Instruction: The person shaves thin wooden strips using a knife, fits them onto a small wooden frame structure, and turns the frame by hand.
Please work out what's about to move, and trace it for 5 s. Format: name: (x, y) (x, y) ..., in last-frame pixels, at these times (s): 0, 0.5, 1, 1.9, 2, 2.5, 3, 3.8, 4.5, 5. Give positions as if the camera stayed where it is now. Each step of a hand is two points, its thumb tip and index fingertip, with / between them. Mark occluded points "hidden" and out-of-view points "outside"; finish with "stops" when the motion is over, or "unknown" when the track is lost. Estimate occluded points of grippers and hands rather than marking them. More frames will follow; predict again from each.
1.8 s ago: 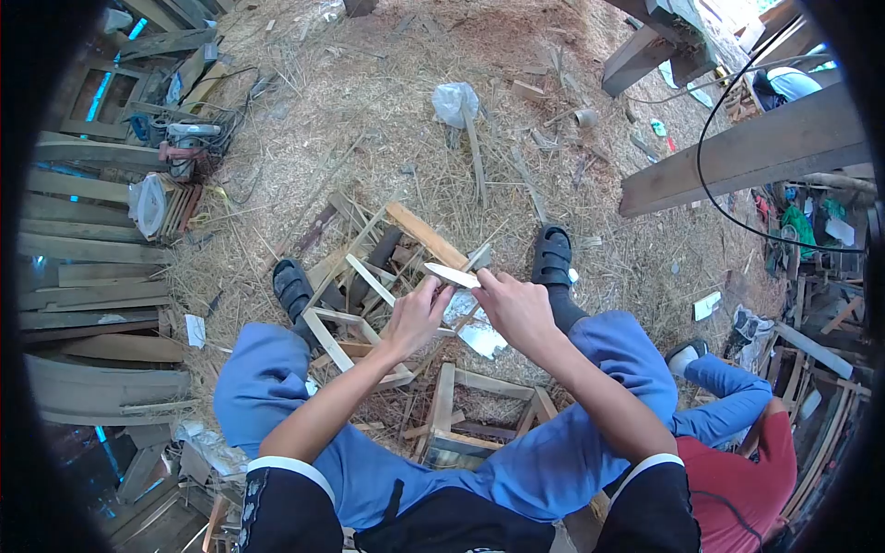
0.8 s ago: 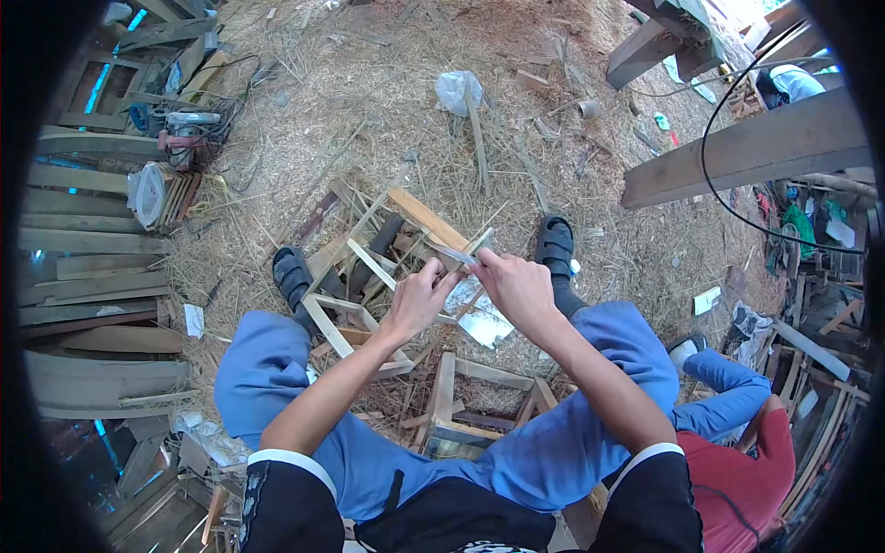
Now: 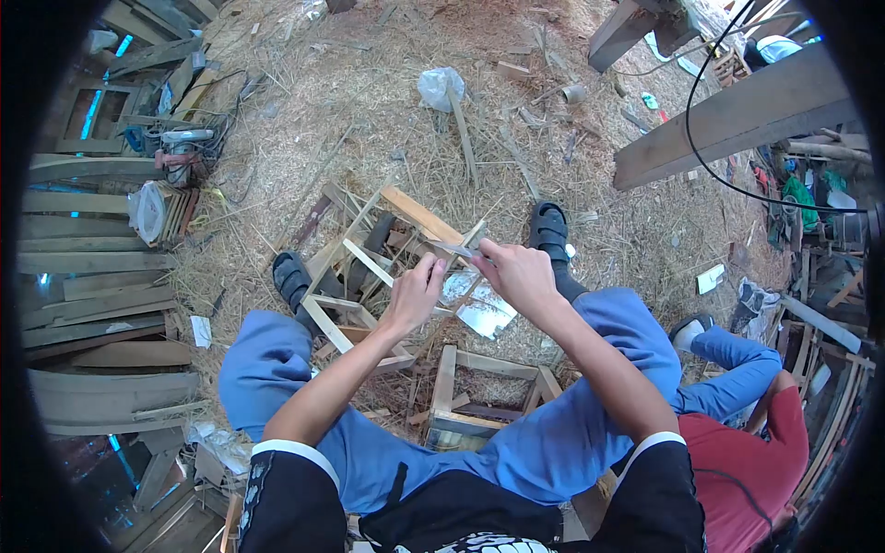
steel knife: (459, 252) (453, 255) (454, 253) (458, 253) (458, 256) (460, 253) (457, 247) (442, 237) (431, 228) (428, 232)
left hand: (444, 263)/(437, 269) (444, 265)/(444, 275) (442, 263)/(441, 266) (437, 255)/(434, 259) (437, 255)/(434, 259) (438, 254)/(433, 261) (438, 250)/(435, 256) (437, 250)/(435, 254) (435, 248)/(434, 250) (436, 256)/(433, 257)
right hand: (476, 260)/(490, 255) (467, 261)/(483, 258) (471, 265)/(483, 260) (482, 270)/(485, 259) (479, 274)/(484, 263) (476, 269)/(487, 263) (472, 259)/(482, 256) (450, 254)/(464, 250) (440, 240)/(452, 239) (433, 231)/(446, 233)

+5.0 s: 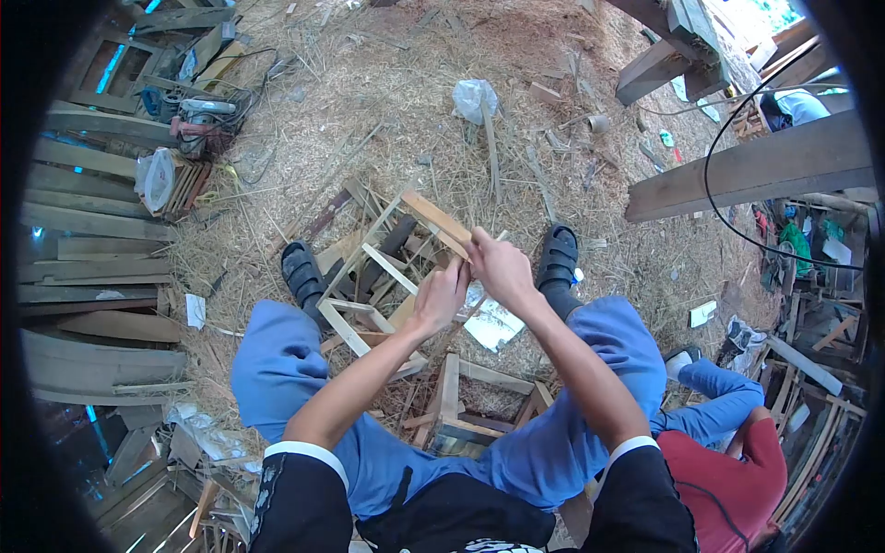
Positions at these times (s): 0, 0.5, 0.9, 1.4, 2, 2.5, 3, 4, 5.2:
steel knife: (463, 243) (466, 230) (461, 248) (441, 246) (420, 246) (440, 243) (476, 245) (547, 153) (492, 170)
small wooden frame structure: (402, 283) (407, 292) (418, 307) (384, 301) (367, 312) (383, 305) (412, 299) (394, 307) (414, 294)
left hand: (466, 268)/(461, 268) (456, 274)/(454, 271) (452, 285)/(447, 290) (435, 293)/(429, 292) (415, 292)/(412, 293) (432, 283)/(422, 292) (460, 283)/(457, 282) (412, 285)/(414, 290) (432, 245)/(436, 247)
right hand: (469, 244)/(480, 247) (482, 253)/(490, 229) (484, 277)/(482, 261) (460, 283)/(443, 262) (433, 289)/(429, 280) (453, 286)/(448, 280) (486, 292)/(477, 284) (506, 183)/(496, 184) (450, 219)/(473, 203)

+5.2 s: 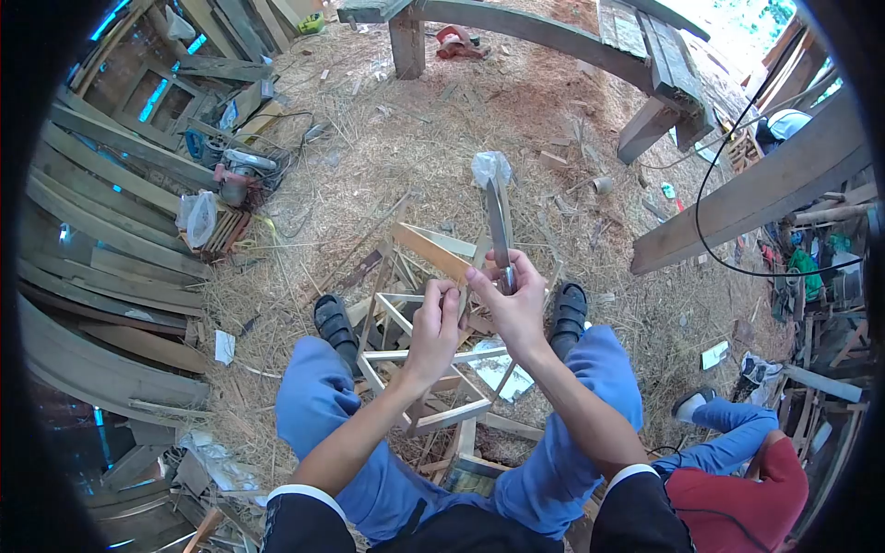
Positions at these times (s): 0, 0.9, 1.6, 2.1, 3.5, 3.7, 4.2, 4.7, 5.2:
steel knife: (499, 232) (539, 240) (558, 216) (468, 276) (461, 282) (458, 285) (510, 235) (510, 230) (519, 227)
small wooden frame structure: (440, 329) (462, 331) (441, 317) (392, 290) (377, 308) (379, 311) (418, 329) (420, 329) (426, 331)
left hand: (454, 291)/(457, 294) (489, 315)/(489, 313) (483, 326)/(469, 327) (440, 280)/(437, 278) (423, 292)/(419, 277) (426, 297)/(423, 283) (475, 335)/(473, 318) (477, 339)/(477, 322) (483, 340)/(483, 322)
right hand: (468, 270)/(486, 258) (504, 262)/(510, 267) (520, 236)/(524, 236) (450, 308)/(458, 311) (442, 327)/(448, 316) (445, 327)/(450, 314) (482, 259)/(491, 248) (477, 255)/(489, 245) (481, 240)/(494, 253)

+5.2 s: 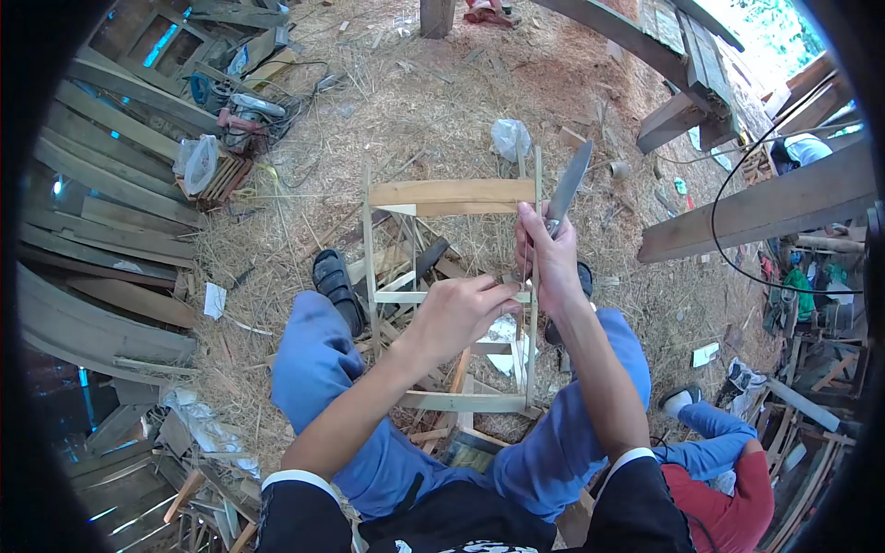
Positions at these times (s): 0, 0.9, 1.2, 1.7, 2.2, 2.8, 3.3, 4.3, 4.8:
steel knife: (564, 195) (576, 198) (573, 196) (576, 197) (575, 198) (571, 202) (578, 205) (544, 184) (488, 227)
small wooden frame structure: (454, 294) (452, 290) (448, 287) (450, 291) (445, 294) (440, 295) (443, 296) (440, 298) (407, 294)
left hand: (513, 309)/(514, 289) (513, 307)/(511, 288) (511, 304)/(509, 290) (508, 306)/(509, 292) (505, 308)/(505, 293) (502, 312)/(503, 295) (503, 315)/(505, 297) (501, 291)/(499, 281) (458, 283)/(454, 268)
right hand: (524, 203)/(533, 218) (529, 207)/(544, 215) (523, 206)/(540, 211) (527, 206)/(541, 216) (523, 209)/(539, 217) (519, 214)/(535, 218) (520, 217)/(538, 221) (523, 211)/(533, 193) (489, 258)/(487, 235)

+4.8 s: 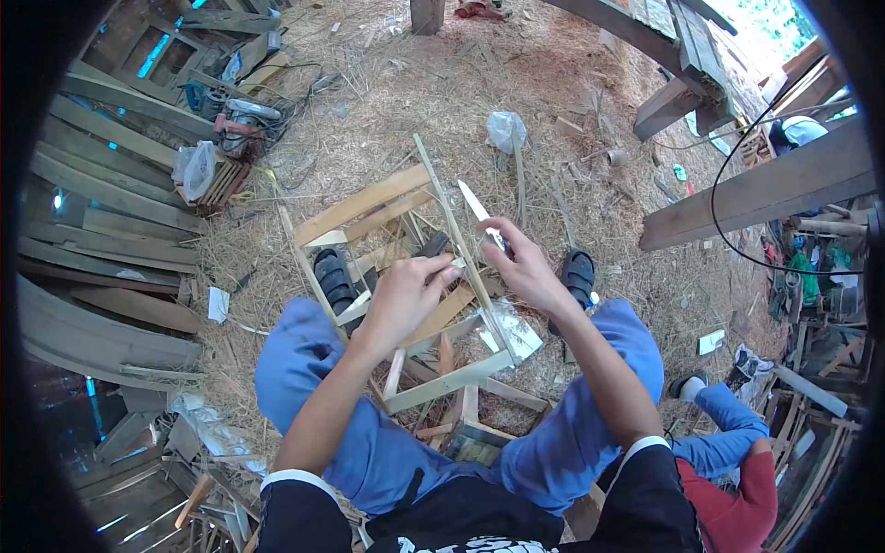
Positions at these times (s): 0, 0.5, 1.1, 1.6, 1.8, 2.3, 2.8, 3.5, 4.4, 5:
steel knife: (483, 216) (470, 187) (500, 166) (515, 171) (516, 172) (477, 195) (482, 211) (476, 224) (488, 225) (487, 213)
small wooden frame structure: (404, 286) (429, 301) (456, 269) (472, 278) (472, 292) (485, 343) (485, 345) (479, 350) (488, 353) (492, 356)
left hand: (453, 273)/(450, 258) (484, 298)/(485, 285) (495, 274)/(489, 250) (462, 236)/(484, 194) (453, 236)/(473, 189) (457, 267)/(456, 221) (459, 269)/(457, 227) (454, 274)/(449, 230) (464, 277)/(458, 235) (469, 277)/(465, 233)
right hand: (485, 247)/(482, 224) (464, 234)/(479, 223) (522, 205)/(508, 238) (538, 213)/(527, 242) (532, 213)/(523, 219) (485, 242)/(494, 233) (484, 250)/(492, 243) (481, 253)/(487, 247) (493, 252)/(502, 247) (500, 256)/(511, 249)

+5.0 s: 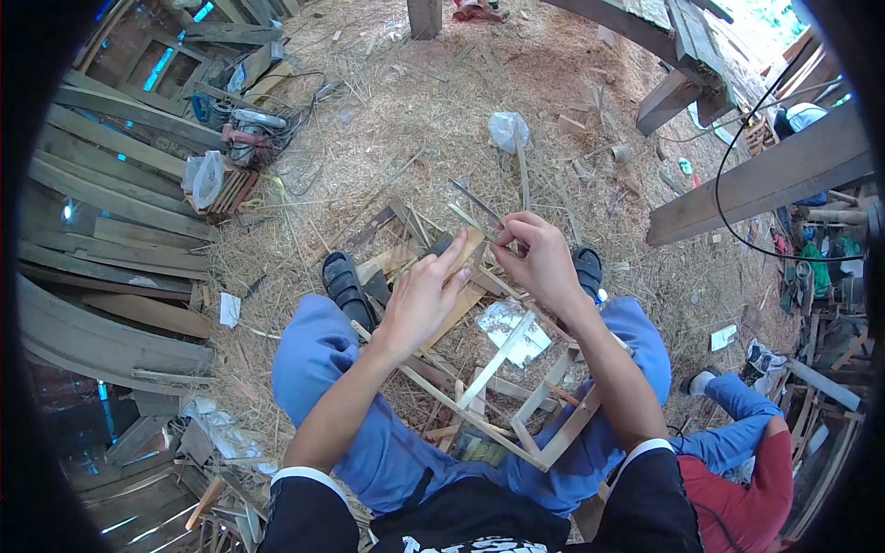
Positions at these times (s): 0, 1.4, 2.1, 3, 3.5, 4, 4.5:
steel knife: (483, 209) (473, 218) (472, 224) (555, 172) (604, 171) (601, 175) (604, 167)
small wooden frame structure: (491, 351) (486, 351) (478, 353) (457, 277) (474, 262) (479, 262) (481, 264)
left hand: (466, 272)/(462, 230) (462, 273)/(459, 232) (454, 270)/(449, 227) (407, 229)/(380, 183) (385, 214)/(350, 175) (409, 217)/(364, 184) (428, 214)/(371, 197)
right hand: (497, 251)/(507, 244) (490, 256)/(496, 250) (496, 267)/(495, 258) (550, 216)/(551, 195) (573, 220)/(600, 181) (580, 224)/(593, 195) (559, 211)/(598, 195)

